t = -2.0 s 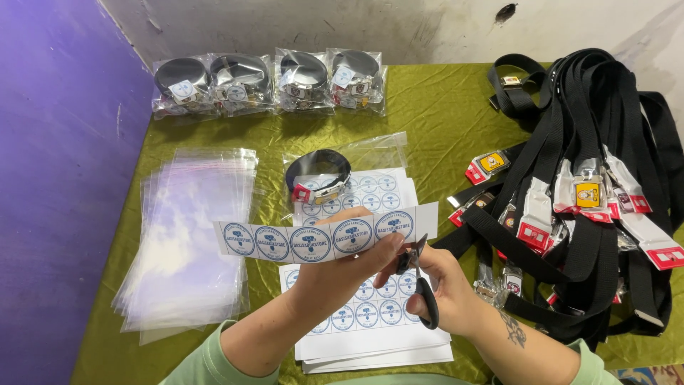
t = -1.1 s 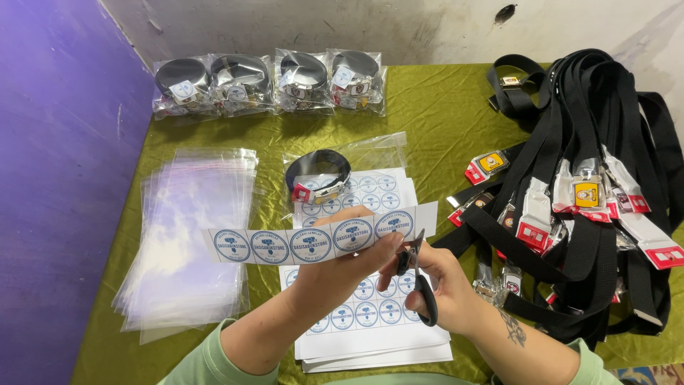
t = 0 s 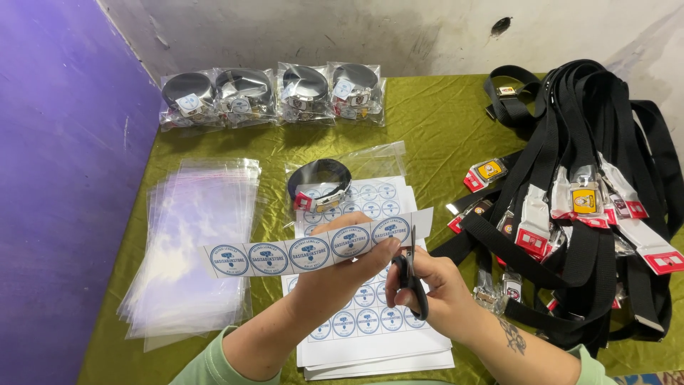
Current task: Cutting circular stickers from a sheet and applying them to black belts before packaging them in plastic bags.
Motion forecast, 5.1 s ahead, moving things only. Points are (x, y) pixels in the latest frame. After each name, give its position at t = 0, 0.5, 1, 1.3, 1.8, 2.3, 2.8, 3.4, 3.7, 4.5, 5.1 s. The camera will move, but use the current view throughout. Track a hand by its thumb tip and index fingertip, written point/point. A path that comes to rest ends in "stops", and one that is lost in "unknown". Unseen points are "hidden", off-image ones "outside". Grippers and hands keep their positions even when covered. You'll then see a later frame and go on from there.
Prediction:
strip of round blue logo stickers: (321, 250) (332, 250) (316, 255) (322, 253) (324, 253) (328, 252) (309, 237) (328, 228) (352, 219) (330, 229) (340, 234)
black-handled scissors: (410, 269) (403, 274) (401, 273) (401, 273) (405, 272) (408, 271) (406, 261) (447, 232) (457, 223) (401, 276) (404, 273)
small white paper offcut: hidden hidden hidden hidden hidden (420, 237) (424, 257) hidden hidden (456, 255) (456, 255)
left hand: (393, 241)/(372, 257) (388, 242)/(384, 242) (386, 242)/(375, 247) (387, 241)/(374, 247) (392, 243)/(383, 249) (394, 245)/(388, 251) (386, 228)/(378, 231) (403, 228)/(398, 219) (389, 224)/(389, 231) (379, 230)/(377, 231) (388, 237)/(381, 245)
right hand: (397, 295)/(390, 296) (384, 299)/(390, 299) (381, 294)/(389, 298) (380, 297)/(389, 299) (383, 292)/(390, 297) (392, 294)/(389, 298) (394, 283)/(387, 284) (415, 243)/(412, 236) (422, 231)/(422, 235) (395, 306)/(376, 279) (398, 299)/(380, 280)

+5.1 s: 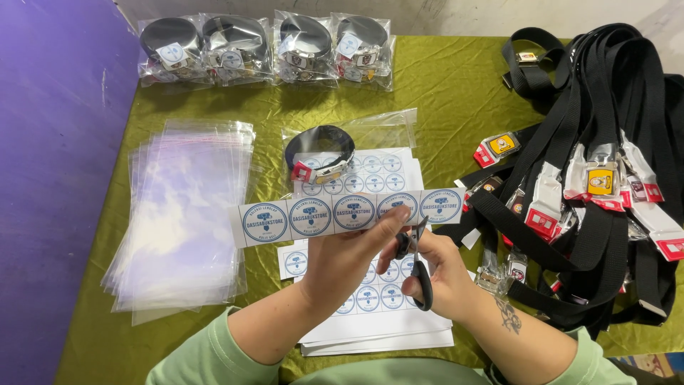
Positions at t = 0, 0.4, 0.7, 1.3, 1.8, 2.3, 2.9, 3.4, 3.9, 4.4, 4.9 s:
strip of round blue logo stickers: (347, 213) (348, 213) (344, 214) (341, 217) (339, 217) (335, 221) (333, 223) (274, 180) (299, 211) (329, 256) (329, 256)
black-handled scissors: (416, 257) (416, 255) (415, 254) (413, 252) (411, 250) (417, 253) (415, 252) (396, 226) stops
single round blue logo sticker: hidden hidden hidden hidden hidden (443, 212) (442, 211) (375, 197) (401, 260) (401, 260) (382, 218)
left hand: (402, 219)/(393, 227) (401, 217)/(395, 221) (400, 217)/(397, 217) (401, 217)/(395, 219) (398, 214)/(387, 227) (406, 219)/(389, 241) (408, 218)/(391, 241) (352, 160)/(344, 151) (343, 204)/(350, 215) (376, 251)/(393, 275) (360, 202)/(376, 210)
right hand: (410, 288)/(387, 262) (408, 287)/(386, 265) (408, 284)/(389, 271) (389, 276)/(393, 279) (390, 274)/(393, 278) (410, 280)/(393, 277) (403, 276)/(395, 276) (382, 248)/(390, 238) (410, 236)/(407, 224) (402, 266)/(392, 241) (393, 235)/(394, 240)

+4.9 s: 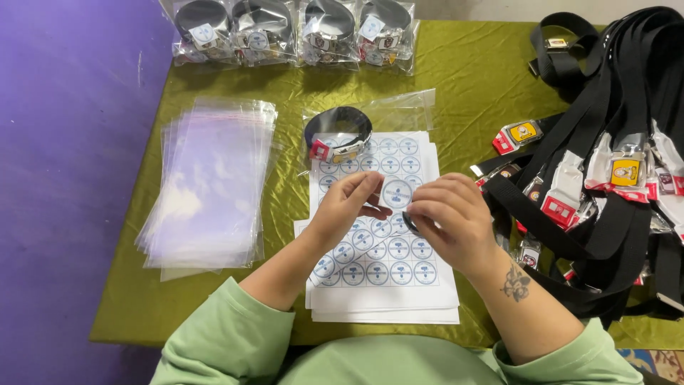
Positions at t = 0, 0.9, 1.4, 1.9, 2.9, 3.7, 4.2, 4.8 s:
coiled black belt in clear plastic bag: (338, 134) (338, 134) (335, 133) (335, 134) (336, 133) (336, 132) (338, 133) (364, 151)
single round blue logo sticker: (397, 192) (393, 184) (473, 125) (437, 110) (410, 113) (397, 120) (379, 134) (394, 162)
left hand: (376, 175)/(391, 186) (385, 199)/(386, 200) (323, 149)/(310, 126) (299, 137)/(297, 127) (301, 139)/(304, 132) (301, 139)/(305, 133) (304, 139)/(308, 133) (346, 175)/(334, 144)
right hand: (406, 206)/(406, 210) (402, 196)/(403, 183) (472, 135)/(486, 135) (450, 111)/(443, 103) (420, 114)/(416, 109) (411, 121)/(403, 118) (392, 130)/(385, 129) (406, 159)/(400, 156)

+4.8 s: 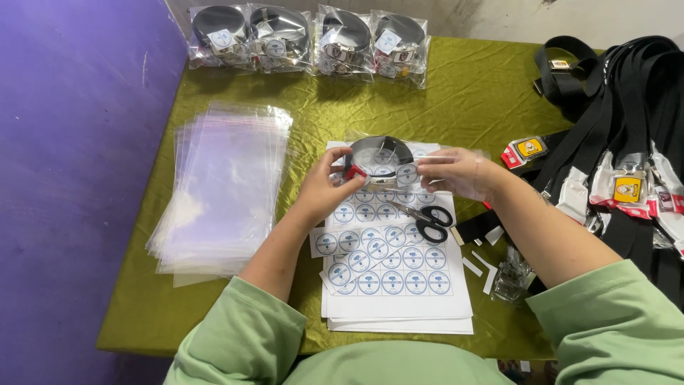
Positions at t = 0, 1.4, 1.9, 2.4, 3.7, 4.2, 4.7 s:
single round blue logo sticker: (407, 173) (384, 174) (385, 174) (381, 178) (371, 181) (369, 181) (365, 181)
left hand: (365, 185)/(352, 154) (363, 176)/(363, 165) (383, 191)/(370, 161) (387, 193)/(370, 161) (391, 194)/(374, 163) (391, 193)/(373, 164) (391, 193)/(370, 159)
right hand: (421, 171)/(415, 168) (397, 172)/(391, 173) (398, 177)/(382, 177) (397, 173)/(383, 180) (391, 180)/(379, 188) (394, 183)/(377, 188) (395, 181)/(382, 182)

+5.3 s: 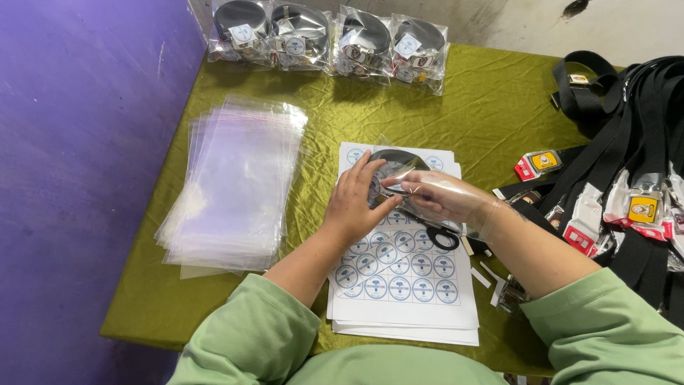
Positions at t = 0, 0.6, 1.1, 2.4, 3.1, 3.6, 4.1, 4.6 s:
coiled black belt in clear plastic bag: (397, 176) (387, 171) (379, 169) (384, 193) (387, 196) (393, 178) (394, 179) (393, 185)
single round blue logo sticker: (379, 182) (372, 187) (374, 197) hidden hidden hidden hidden hidden
left hand: (403, 199)/(384, 162) (393, 189)/(373, 164) (368, 168)/(358, 154) (357, 167)/(360, 158) (365, 160)/(367, 160) (350, 155)/(353, 156) (371, 161)/(366, 149) (370, 161)/(373, 159)
right hand: (402, 184)/(390, 188) (452, 177)/(442, 173) (461, 200)/(453, 193) (422, 176)/(414, 172) (421, 174)/(416, 172) (454, 163)/(446, 163) (453, 167)/(447, 168) (443, 174)/(439, 172)

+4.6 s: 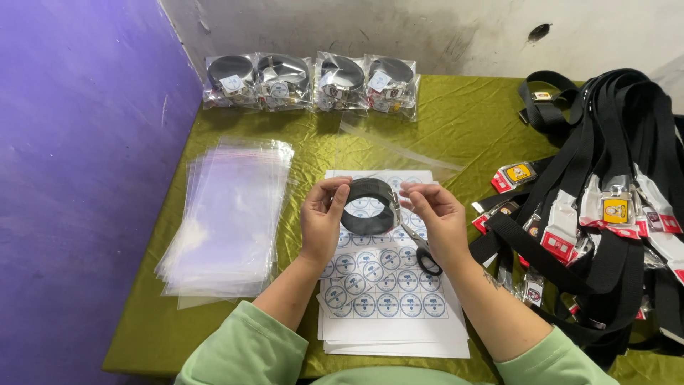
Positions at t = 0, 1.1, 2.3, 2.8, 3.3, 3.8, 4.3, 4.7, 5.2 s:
coiled black belt in clear plastic bag: (369, 205) (374, 211) (368, 207) (365, 209) (368, 207) (368, 192) (373, 204) (376, 206) (385, 197)
left hand: (345, 185)/(348, 183) (344, 182)/(349, 185) (335, 183)/(338, 194) (328, 185)/(331, 198) (328, 185)/(322, 177) (341, 191)/(343, 172) (348, 190)/(361, 186) (347, 187)/(364, 193) (352, 187)/(364, 191)
right hand: (413, 192)/(410, 190) (422, 189)/(419, 189) (426, 188)/(428, 174) (422, 197)/(408, 190) (399, 222)/(416, 195) (395, 211)/(399, 189) (397, 209)/(390, 191) (391, 213)/(388, 201) (411, 194)/(402, 197)

